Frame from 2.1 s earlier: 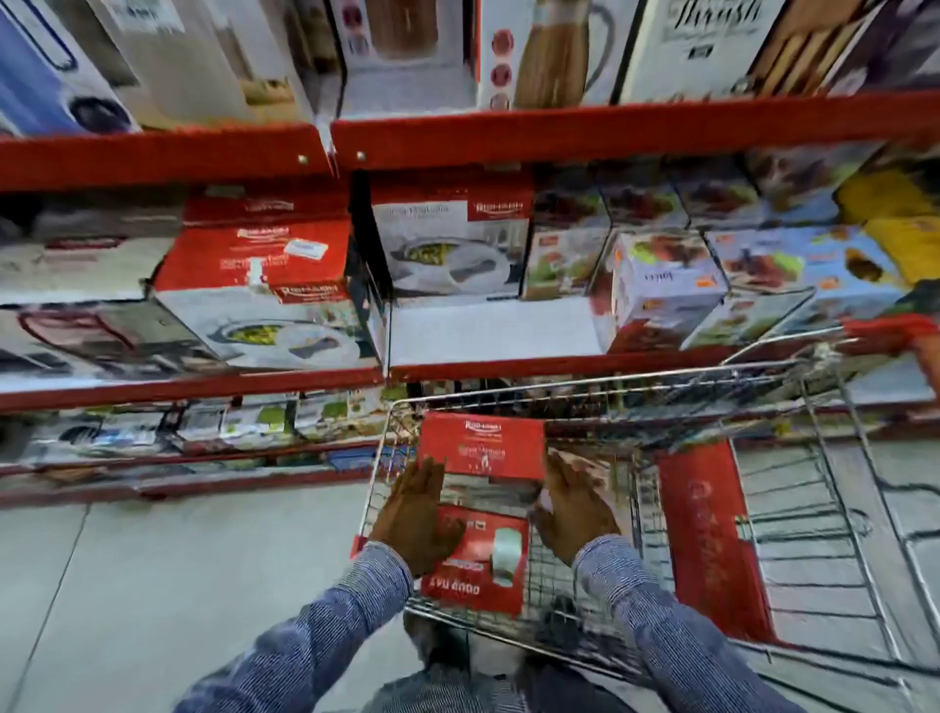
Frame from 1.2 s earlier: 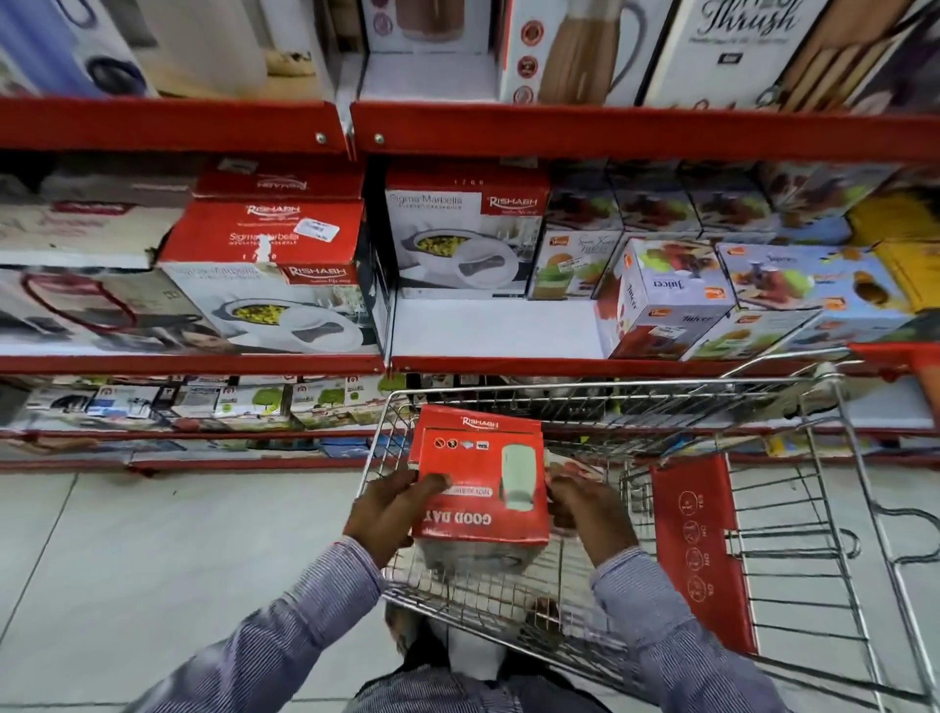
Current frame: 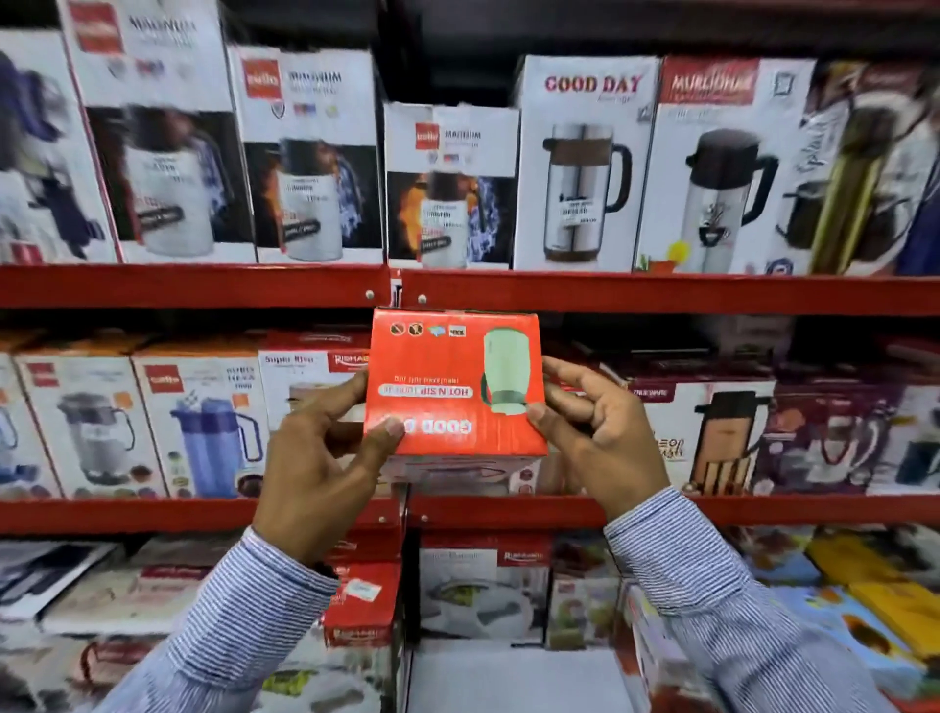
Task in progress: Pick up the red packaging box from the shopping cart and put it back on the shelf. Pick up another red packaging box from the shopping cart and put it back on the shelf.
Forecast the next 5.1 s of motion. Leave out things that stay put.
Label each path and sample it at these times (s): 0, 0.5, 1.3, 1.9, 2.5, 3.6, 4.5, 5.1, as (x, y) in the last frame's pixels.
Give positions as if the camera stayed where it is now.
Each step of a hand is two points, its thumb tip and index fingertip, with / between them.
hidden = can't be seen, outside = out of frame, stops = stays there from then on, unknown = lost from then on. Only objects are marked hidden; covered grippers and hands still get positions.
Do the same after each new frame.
red-topped Good Day box with blue flask picture: (455, 400) (456, 412) stops
red and white Rishabh casserole box: outside outside outside outside outside outside (488, 631) (476, 633)
left hand: (398, 426)/(386, 367) (413, 405)/(401, 366) (456, 402)/(414, 342) (469, 559)/(463, 474) outside outside (429, 653)/(411, 625) outside/(480, 629)
right hand: (527, 415)/(536, 362) (507, 390)/(515, 359) (485, 404)/(503, 333) (521, 528)/(537, 449) outside (598, 710)/outside (567, 622)/(571, 611) (575, 695)/(594, 624)

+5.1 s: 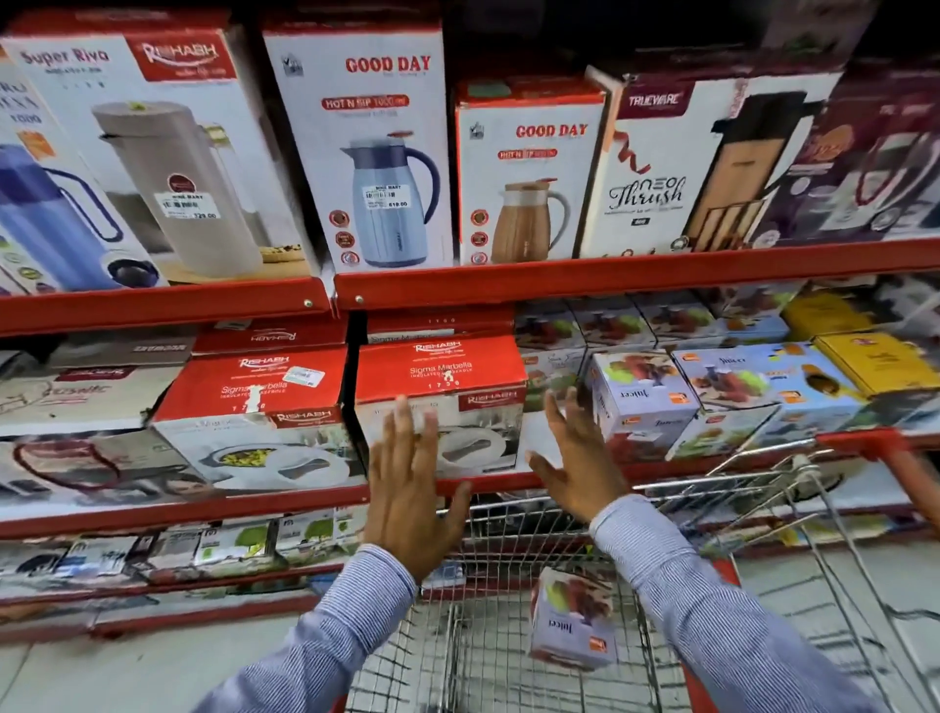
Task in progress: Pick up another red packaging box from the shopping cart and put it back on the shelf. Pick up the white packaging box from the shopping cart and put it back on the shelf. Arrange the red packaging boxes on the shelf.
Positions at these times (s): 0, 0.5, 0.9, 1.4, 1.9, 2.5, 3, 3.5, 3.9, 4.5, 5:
small white juicer box: (573, 617) (573, 617) (580, 613) (594, 585) (597, 473) (597, 429) (584, 404) (580, 405) (579, 401) (577, 400) (570, 403)
left hand: (467, 480)/(427, 405) (569, 638)/(532, 558) (581, 637)/(551, 626) (575, 578)/(557, 583) (573, 481)/(550, 471) (562, 456)/(549, 433) (546, 429)/(530, 405) (547, 429)/(530, 410) (546, 417)/(542, 408) (546, 416)/(536, 415) (499, 440)/(490, 433)
right hand: (528, 452)/(552, 392) (616, 610)/(644, 568) (601, 629)/(599, 643) (631, 571)/(620, 579) (641, 466)/(633, 449) (638, 424)/(631, 410) (623, 405)/(620, 392) (613, 410)/(613, 404) (589, 422)/(608, 376) (593, 431)/(584, 364) (572, 434)/(573, 365)

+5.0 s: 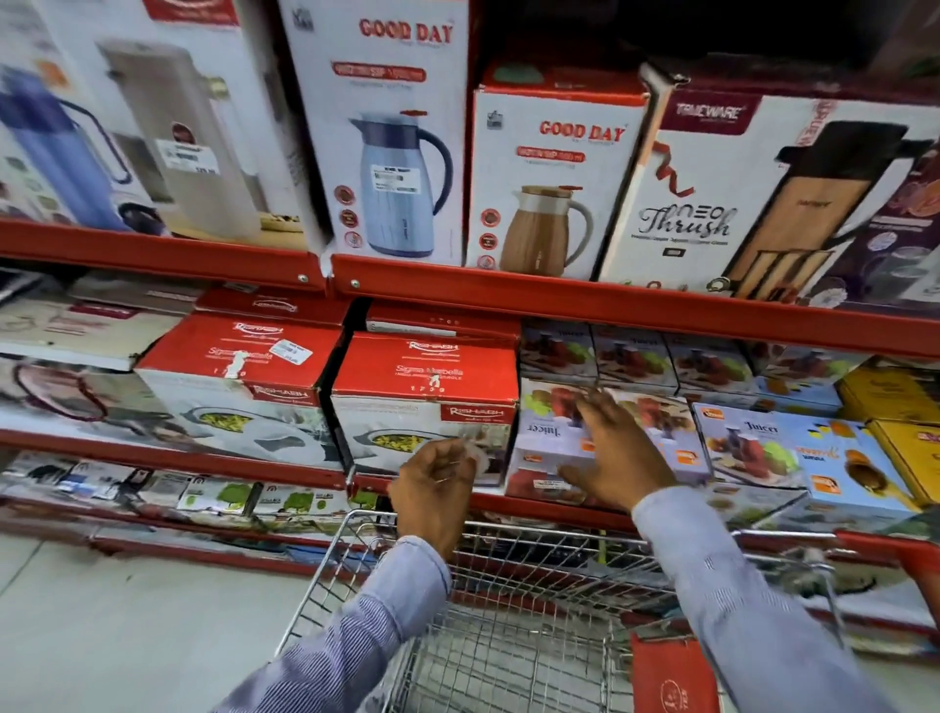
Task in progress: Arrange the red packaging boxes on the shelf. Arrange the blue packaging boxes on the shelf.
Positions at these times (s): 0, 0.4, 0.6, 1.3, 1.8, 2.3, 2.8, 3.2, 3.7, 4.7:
red and white Rishabh casserole box: (426, 404) (424, 408) (424, 409) (422, 411) (406, 413) stops
small white juicer box: (552, 437) (540, 420) stops
left hand: (471, 458)/(464, 449) (368, 440)/(334, 416) (370, 442)/(340, 414) (362, 445)/(348, 420) (317, 327)/(306, 286) (360, 248)/(314, 200) (345, 259)/(318, 206) (347, 252)/(324, 198) (344, 256)/(328, 204) (338, 272)/(310, 208)
right hand: (551, 469)/(571, 394) (475, 458)/(510, 403) (478, 462)/(513, 409) (491, 491)/(519, 422) (436, 346)/(464, 286) (383, 260)/(452, 212) (382, 249)/(451, 208) (343, 235)/(386, 222) (367, 258)/(386, 225) (386, 277)/(394, 238)

